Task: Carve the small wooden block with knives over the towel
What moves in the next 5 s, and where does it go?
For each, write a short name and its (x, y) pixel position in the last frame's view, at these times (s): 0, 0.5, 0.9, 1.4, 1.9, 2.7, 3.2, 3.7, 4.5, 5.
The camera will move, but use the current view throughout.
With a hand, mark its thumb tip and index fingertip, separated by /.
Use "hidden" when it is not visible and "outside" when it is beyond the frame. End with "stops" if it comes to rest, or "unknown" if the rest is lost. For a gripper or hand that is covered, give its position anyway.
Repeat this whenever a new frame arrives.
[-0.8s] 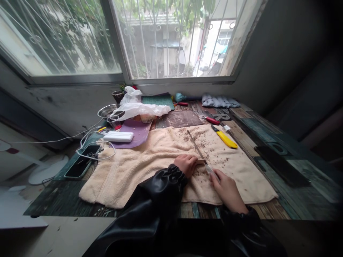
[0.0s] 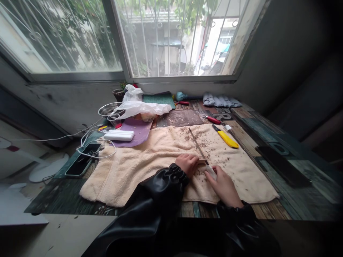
long thin blade with white handle: (202, 153) (202, 153) (202, 153) (202, 153) (204, 154) (202, 152) (202, 154) (203, 158) (205, 160) (207, 163)
right hand: (207, 172)/(210, 171) (207, 169)/(209, 173) (212, 169)/(210, 173) (210, 172)/(208, 175) (212, 175)/(209, 179) (211, 170)/(208, 176) (210, 170)/(207, 176) (212, 175)/(210, 182) (213, 179)/(210, 185) (215, 185)/(212, 190)

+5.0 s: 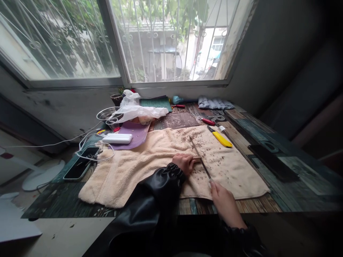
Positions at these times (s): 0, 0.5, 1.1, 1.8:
long thin blade with white handle: (203, 162) (203, 164) (199, 155) (200, 156)
right hand: (211, 183)/(208, 188) (210, 179)/(207, 186) (208, 173)/(206, 180) (207, 172)/(205, 179)

